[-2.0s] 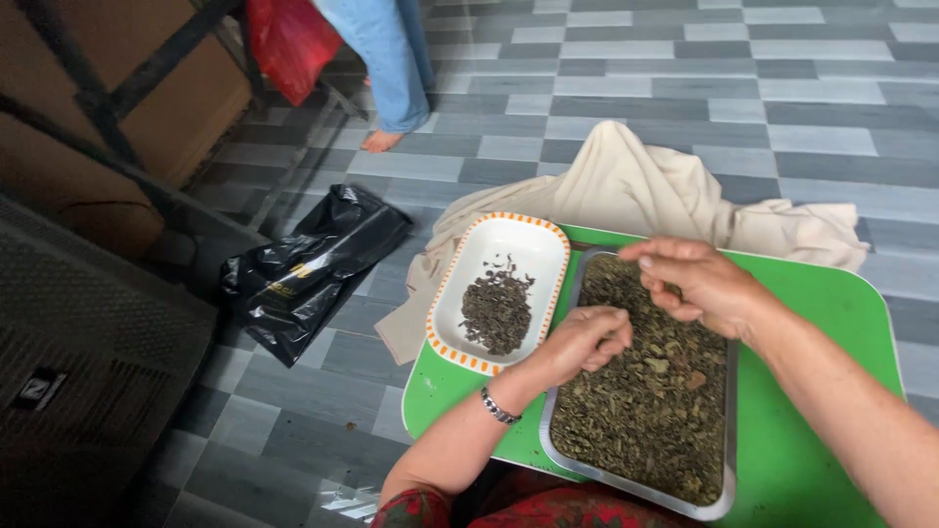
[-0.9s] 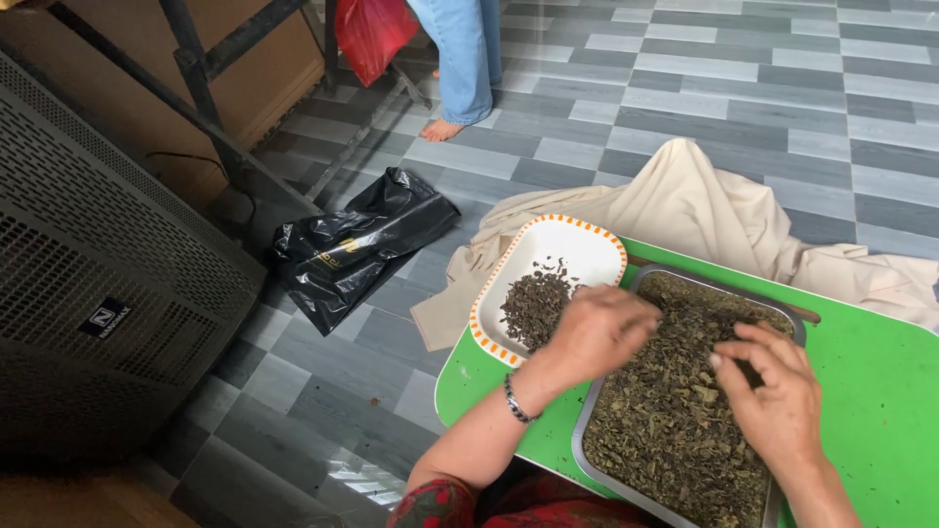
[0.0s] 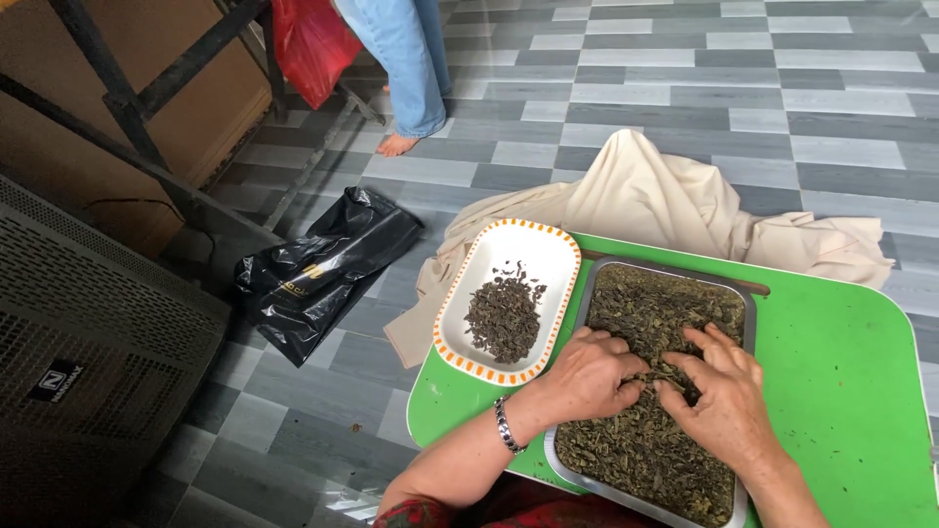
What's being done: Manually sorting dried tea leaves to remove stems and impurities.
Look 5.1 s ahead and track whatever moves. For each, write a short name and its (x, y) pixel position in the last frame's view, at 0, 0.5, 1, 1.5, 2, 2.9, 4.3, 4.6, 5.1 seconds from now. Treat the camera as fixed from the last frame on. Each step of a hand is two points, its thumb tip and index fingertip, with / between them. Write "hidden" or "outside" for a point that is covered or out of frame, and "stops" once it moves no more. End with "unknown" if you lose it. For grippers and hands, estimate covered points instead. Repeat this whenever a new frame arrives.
left hand: (637, 385)/(645, 367) (640, 378)/(646, 367) (648, 379)/(649, 368) (649, 382)/(649, 371) (650, 382)/(650, 372) (650, 384)/(654, 365) (641, 373)/(657, 363) (640, 372)/(657, 361) (649, 370)/(655, 352)
right hand: (662, 390)/(664, 358) (656, 392)/(665, 369) (666, 385)/(674, 385) (663, 385)/(673, 379) (668, 377)/(677, 372) (681, 374)/(684, 357) (684, 371)/(695, 346) stops

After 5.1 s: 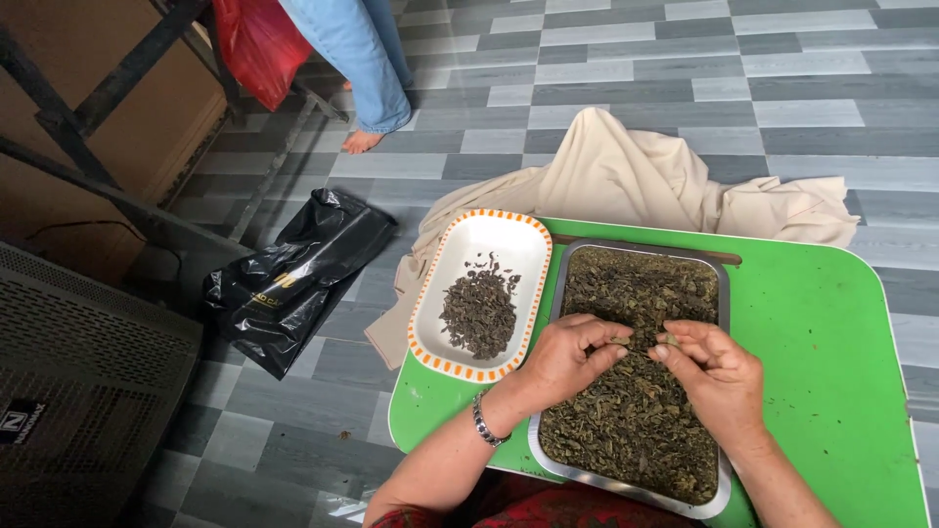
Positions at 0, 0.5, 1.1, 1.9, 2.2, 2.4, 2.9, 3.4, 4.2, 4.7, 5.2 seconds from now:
left hand: (625, 352)/(630, 333) (617, 349)/(627, 336) (606, 341)/(618, 324) (603, 337)/(613, 316) (603, 338)/(614, 315) stops
right hand: (658, 354)/(668, 329) (655, 353)/(657, 342) (608, 409)/(617, 380) (639, 371)/(639, 365) (659, 356)/(649, 355) (657, 357)/(649, 351) (659, 355)/(650, 351) (662, 355)/(656, 340) (678, 337)/(662, 337) (654, 342)/(652, 327) (719, 318)/(737, 289)

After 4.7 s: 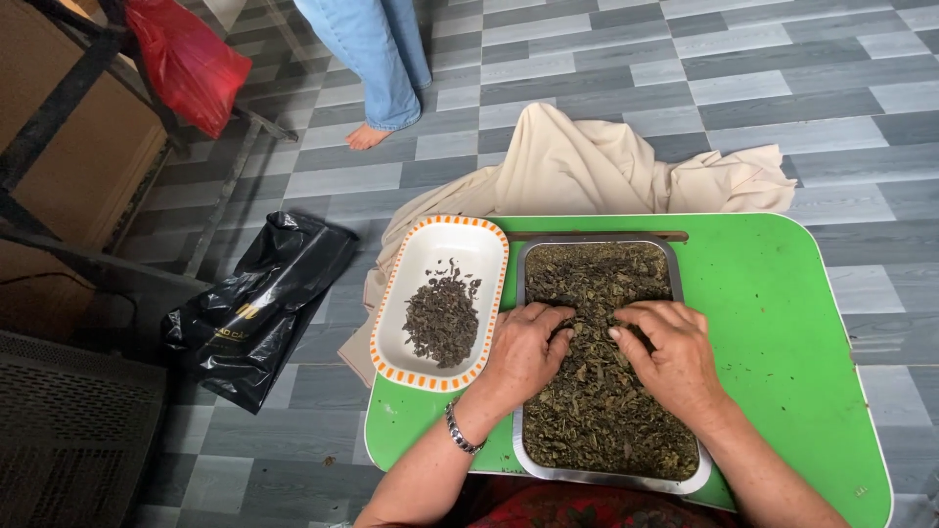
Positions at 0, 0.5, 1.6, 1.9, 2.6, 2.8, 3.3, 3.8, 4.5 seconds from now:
left hand: (571, 333)/(575, 315) (573, 336)/(578, 313) (570, 333)/(575, 314) (563, 323)/(571, 309) (555, 324)/(571, 285) (566, 322)/(577, 293) (560, 312)/(578, 300) (568, 319)/(577, 304) (571, 319)/(580, 305)
right hand: (617, 329)/(613, 315) (676, 297)/(690, 266) (675, 309)/(683, 275) (672, 304)/(681, 274) (628, 286)/(598, 275) (630, 301)/(597, 303) (629, 305)/(614, 314) (591, 316)/(595, 305) (604, 290)/(593, 297)

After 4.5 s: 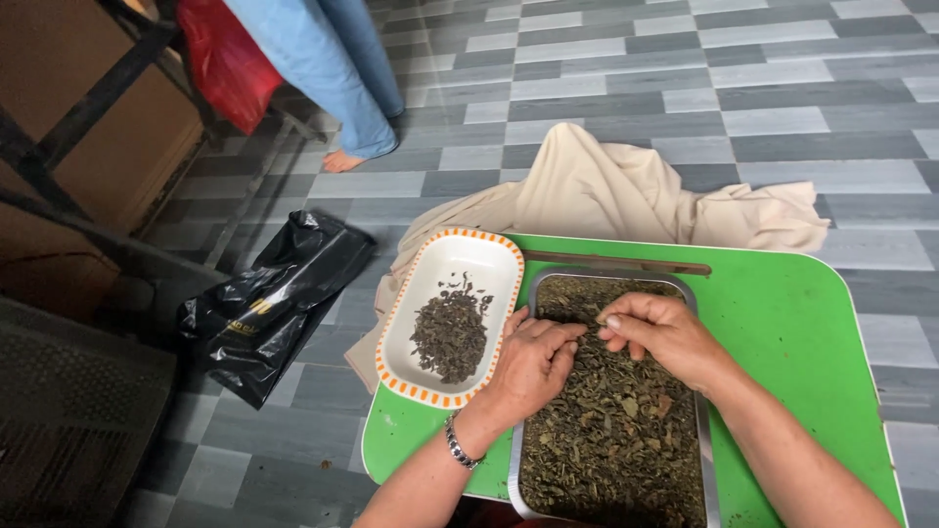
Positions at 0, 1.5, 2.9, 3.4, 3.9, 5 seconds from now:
left hand: (576, 346)/(586, 332) (608, 340)/(608, 326) (585, 303)/(598, 293) (589, 300)/(603, 292) (594, 300)/(606, 294) (608, 347)/(598, 328)
right hand: (612, 320)/(601, 325) (627, 310)/(632, 320) (632, 330)/(615, 327) (629, 332)/(620, 343) (636, 316)/(630, 326) (631, 340)/(632, 324)

